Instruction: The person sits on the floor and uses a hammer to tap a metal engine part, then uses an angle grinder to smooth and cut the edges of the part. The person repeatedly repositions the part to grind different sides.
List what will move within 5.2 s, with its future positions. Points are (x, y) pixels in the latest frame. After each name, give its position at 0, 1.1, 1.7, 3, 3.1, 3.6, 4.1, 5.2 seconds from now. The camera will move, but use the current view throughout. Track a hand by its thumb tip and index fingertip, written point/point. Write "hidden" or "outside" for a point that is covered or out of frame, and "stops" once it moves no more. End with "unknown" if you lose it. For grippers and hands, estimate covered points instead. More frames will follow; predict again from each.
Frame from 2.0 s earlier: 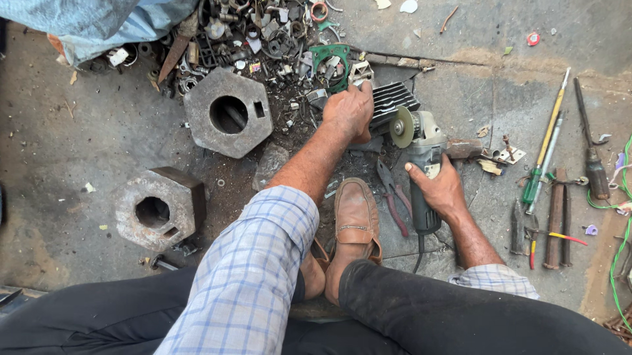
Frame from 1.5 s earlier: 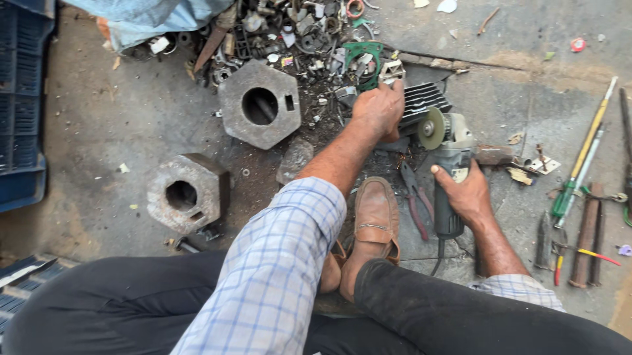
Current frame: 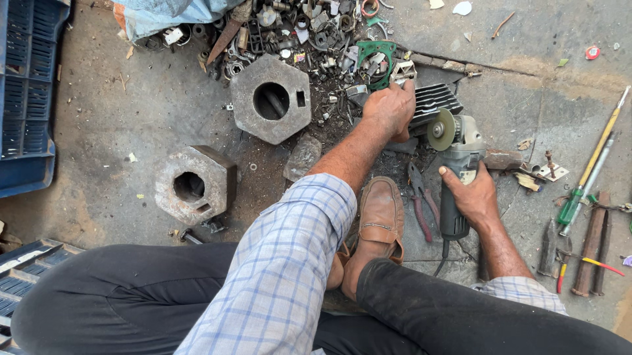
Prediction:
angle grinder: (460, 163) (462, 159) (550, 186) (538, 193) (536, 191) (522, 198) (528, 200) (473, 185)
finned metal engine cylinder block: (430, 106) (431, 102) (424, 97) (427, 103) (427, 103) (419, 108) (409, 135) (431, 105)
left hand: (397, 135)/(399, 94) (398, 130)/(401, 89) (394, 120)/(392, 66) (407, 114)/(372, 105) (420, 81)/(387, 61) (424, 97)/(408, 66) (420, 131)/(398, 111) (409, 131)/(397, 83)
right hand: (443, 171)/(459, 167) (446, 168)/(462, 161) (549, 180)/(536, 172) (536, 196)/(516, 193) (532, 196)/(513, 194) (520, 201)/(504, 197) (525, 202)/(506, 198) (459, 191)/(480, 174)

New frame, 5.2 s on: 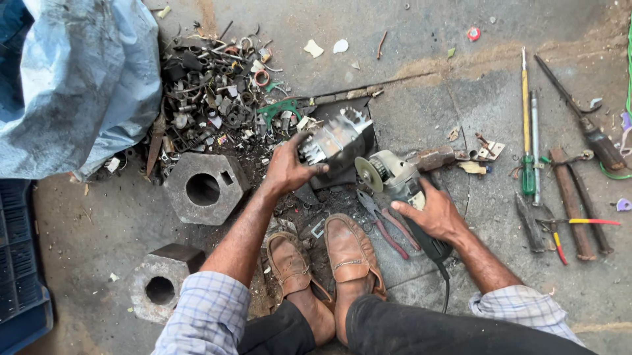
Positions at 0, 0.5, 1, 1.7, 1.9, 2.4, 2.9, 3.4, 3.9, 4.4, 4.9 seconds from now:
angle grinder: (409, 193) (404, 192) (404, 186) (399, 186) (397, 185) (398, 181) (397, 174) (395, 173) (396, 171) stops
left hand: (328, 171)/(307, 133) (331, 174)/(306, 136) (327, 164)/(312, 143) (323, 184)/(301, 143) (323, 185)/(301, 146) (324, 184)/(302, 144) (322, 185)/(303, 146) (324, 183)/(304, 143) (324, 181)/(304, 142) stops
right hand: (394, 206)/(417, 178) (388, 204)/(414, 179) (388, 200)/(417, 173) (385, 200)/(415, 171) (383, 199)/(413, 170) (381, 193)/(413, 166) (383, 190)/(417, 161) (381, 189)/(415, 160) (381, 187)/(415, 158) stops

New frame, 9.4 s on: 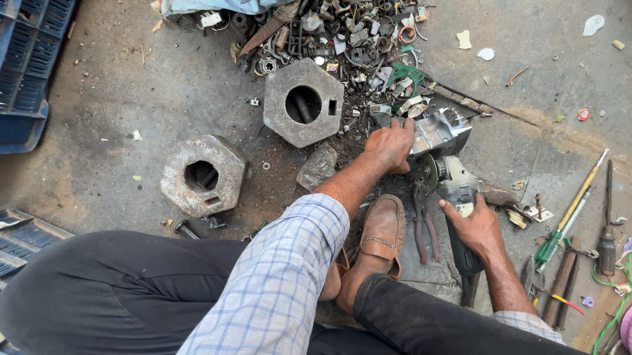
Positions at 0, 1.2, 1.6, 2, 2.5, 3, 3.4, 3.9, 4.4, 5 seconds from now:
angle grinder: (458, 196) (458, 196) (458, 196) (457, 196) (457, 194) (492, 213) (504, 233) (499, 232) (503, 238) (495, 245)
finned metal engine cylinder block: (437, 134) (438, 135) (437, 134) (436, 133) (437, 132) (432, 133) (421, 139) (407, 136) (413, 138) (410, 142)
left hand: (402, 171)/(403, 125) (402, 170)/(404, 125) (401, 170)/(403, 125) (400, 170)/(402, 125) (399, 169)/(402, 124) (400, 167)/(399, 122) (398, 170)/(392, 117) (404, 170)/(376, 131) (413, 174)/(372, 137) (362, 108)/(408, 91)
right hand: (442, 203)/(480, 197) (442, 203)/(480, 197) (442, 204)/(479, 198) (441, 203)/(479, 197) (442, 202)/(478, 196) (493, 208)/(484, 208) (511, 232)/(489, 227) (507, 234)/(479, 231) (510, 239)/(484, 235) (503, 244)/(479, 236)

